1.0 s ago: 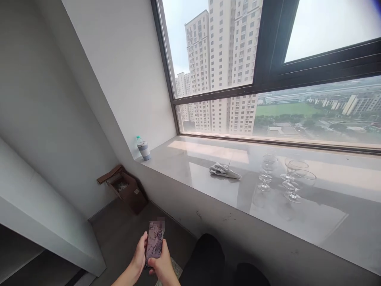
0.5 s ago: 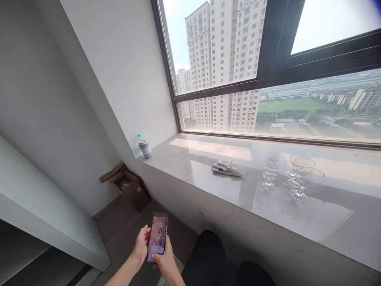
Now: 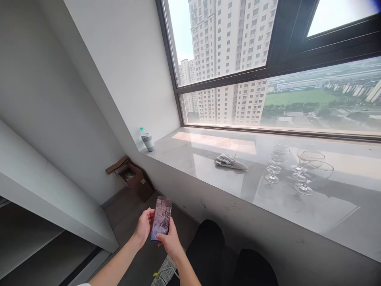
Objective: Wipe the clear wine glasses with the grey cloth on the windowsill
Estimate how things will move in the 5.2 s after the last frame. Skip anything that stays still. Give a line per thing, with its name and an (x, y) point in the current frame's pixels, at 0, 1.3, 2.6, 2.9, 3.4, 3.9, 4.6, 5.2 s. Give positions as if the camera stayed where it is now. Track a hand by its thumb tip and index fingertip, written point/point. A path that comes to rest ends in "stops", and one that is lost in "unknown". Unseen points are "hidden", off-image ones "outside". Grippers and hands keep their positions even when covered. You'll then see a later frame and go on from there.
left hand: (152, 208)/(157, 212) (159, 205)/(162, 208) (158, 205)/(162, 207) (158, 206)/(163, 207) (158, 206)/(163, 207) (158, 205)/(163, 207) (161, 206)/(163, 208) (158, 202)/(157, 212)
right hand: (157, 236)/(162, 219) (163, 232)/(164, 213) (164, 234)/(164, 213) (165, 233)/(165, 212) (166, 224)/(165, 213) (168, 224)/(166, 213) (170, 220)/(166, 213) (167, 224)/(162, 216)

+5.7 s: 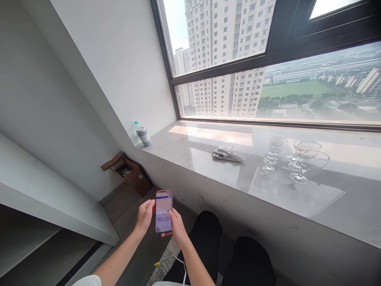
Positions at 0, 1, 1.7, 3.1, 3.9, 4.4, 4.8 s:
right hand: (168, 210)/(164, 210) (172, 207)/(163, 210) (172, 208)/(163, 209) (169, 210)/(163, 214) (163, 227)/(163, 214) (162, 225)/(162, 214) (168, 221)/(162, 213)

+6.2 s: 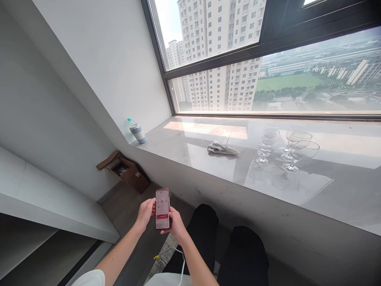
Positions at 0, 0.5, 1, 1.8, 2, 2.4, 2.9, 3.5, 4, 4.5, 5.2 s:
smartphone: (163, 208) (163, 207) (163, 207) (163, 204) (163, 204) (163, 204) (162, 205) (152, 142) (163, 137) (163, 136) (162, 134)
grey cloth: (222, 149) (222, 149) (222, 149) (222, 149) (222, 149) (222, 149) (222, 149) (222, 149) (222, 149) (222, 149) (248, 165)
left hand: (157, 198)/(158, 205) (168, 206)/(161, 199) (168, 204)/(162, 197) (168, 206)/(160, 194) (168, 206)/(160, 194) (167, 206)/(160, 193) (165, 205)/(159, 196) (155, 144)/(149, 144) (167, 136)/(160, 136) unknown
right hand: (167, 214)/(161, 208) (167, 215)/(161, 209) (167, 217)/(161, 206) (178, 216)/(174, 209) (183, 215)/(178, 209) (184, 213)/(180, 207) (199, 206)/(194, 200) (283, 177)/(282, 171) (282, 176)/(283, 172) (282, 175)/(282, 173) (275, 175)/(282, 167)

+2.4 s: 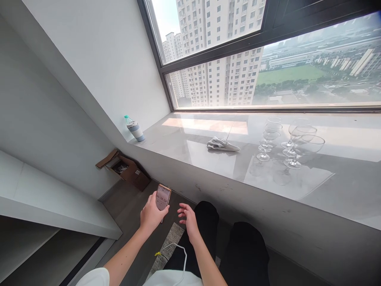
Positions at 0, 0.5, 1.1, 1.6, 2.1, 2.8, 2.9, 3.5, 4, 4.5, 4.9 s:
smartphone: (162, 203) (161, 204) (149, 140) (160, 136) stops
grey cloth: (222, 145) (222, 145) (222, 145) (222, 145) (222, 145) (248, 161) (259, 167) (280, 165) (274, 162) stops
clear wine glass: (267, 143) (267, 143) (267, 143) (267, 143) (267, 143) (267, 143) (267, 143) (267, 143) (267, 143) (264, 145) (211, 124)
left hand: (167, 205)/(159, 192) (164, 203)/(159, 194) (153, 141)/(147, 142) (165, 133)/(158, 133) unknown
right hand: (184, 211)/(180, 205) (199, 204)/(194, 198) (285, 173)/(284, 167) (284, 172)/(285, 168) (283, 171)/(284, 169) (277, 171)/(284, 163) (273, 173)/(287, 158) (294, 176)/(310, 157) (284, 172)/(292, 157) stops

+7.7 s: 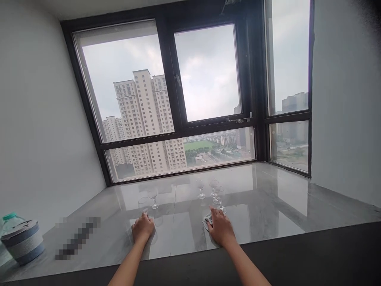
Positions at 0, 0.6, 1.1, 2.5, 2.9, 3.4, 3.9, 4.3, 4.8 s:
grey cloth: (210, 222) (210, 221) (209, 220) (212, 227) (211, 227) (212, 226) (210, 227) (193, 226) (168, 234)
clear wine glass: (220, 200) (220, 200) (220, 200) (220, 200) (220, 200) (220, 200) (214, 198) (193, 200) (167, 204)
left hand: (149, 218)/(147, 218) (153, 218)/(151, 220) (154, 218)/(152, 216) (155, 218)/(152, 217) (155, 218)/(152, 216) (154, 218)/(152, 216) (155, 218)/(152, 217) (154, 218)/(152, 217) (146, 223)/(149, 227)
right hand: (212, 221)/(210, 207) (211, 221)/(211, 208) (211, 220)/(211, 208) (217, 219)/(217, 208) (214, 220)/(215, 208) (211, 220)/(214, 207) (208, 222)/(209, 209) (191, 225)/(191, 211) (165, 232)/(165, 219)

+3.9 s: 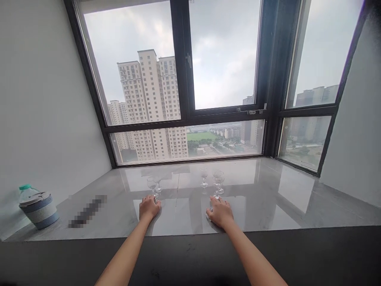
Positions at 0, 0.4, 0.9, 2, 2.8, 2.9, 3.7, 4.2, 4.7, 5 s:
grey cloth: (210, 214) (194, 211) (170, 216) (203, 216) (236, 200) stops
clear wine glass: (217, 188) (195, 187) (170, 189) (152, 197) (152, 197) (152, 197) (146, 195) stops
left hand: (158, 201)/(155, 199) (157, 201)/(155, 200) (150, 205)/(152, 208) (149, 215)/(151, 204) (153, 217)/(153, 205) (153, 217)/(154, 205) (152, 215)/(150, 206) (148, 213)/(149, 214) (208, 199)/(205, 190) (210, 188)/(207, 184)
right hand: (209, 209)/(210, 197) (192, 210)/(193, 198) (168, 214)/(167, 202) (205, 209)/(198, 202) (241, 197)/(240, 196) stops

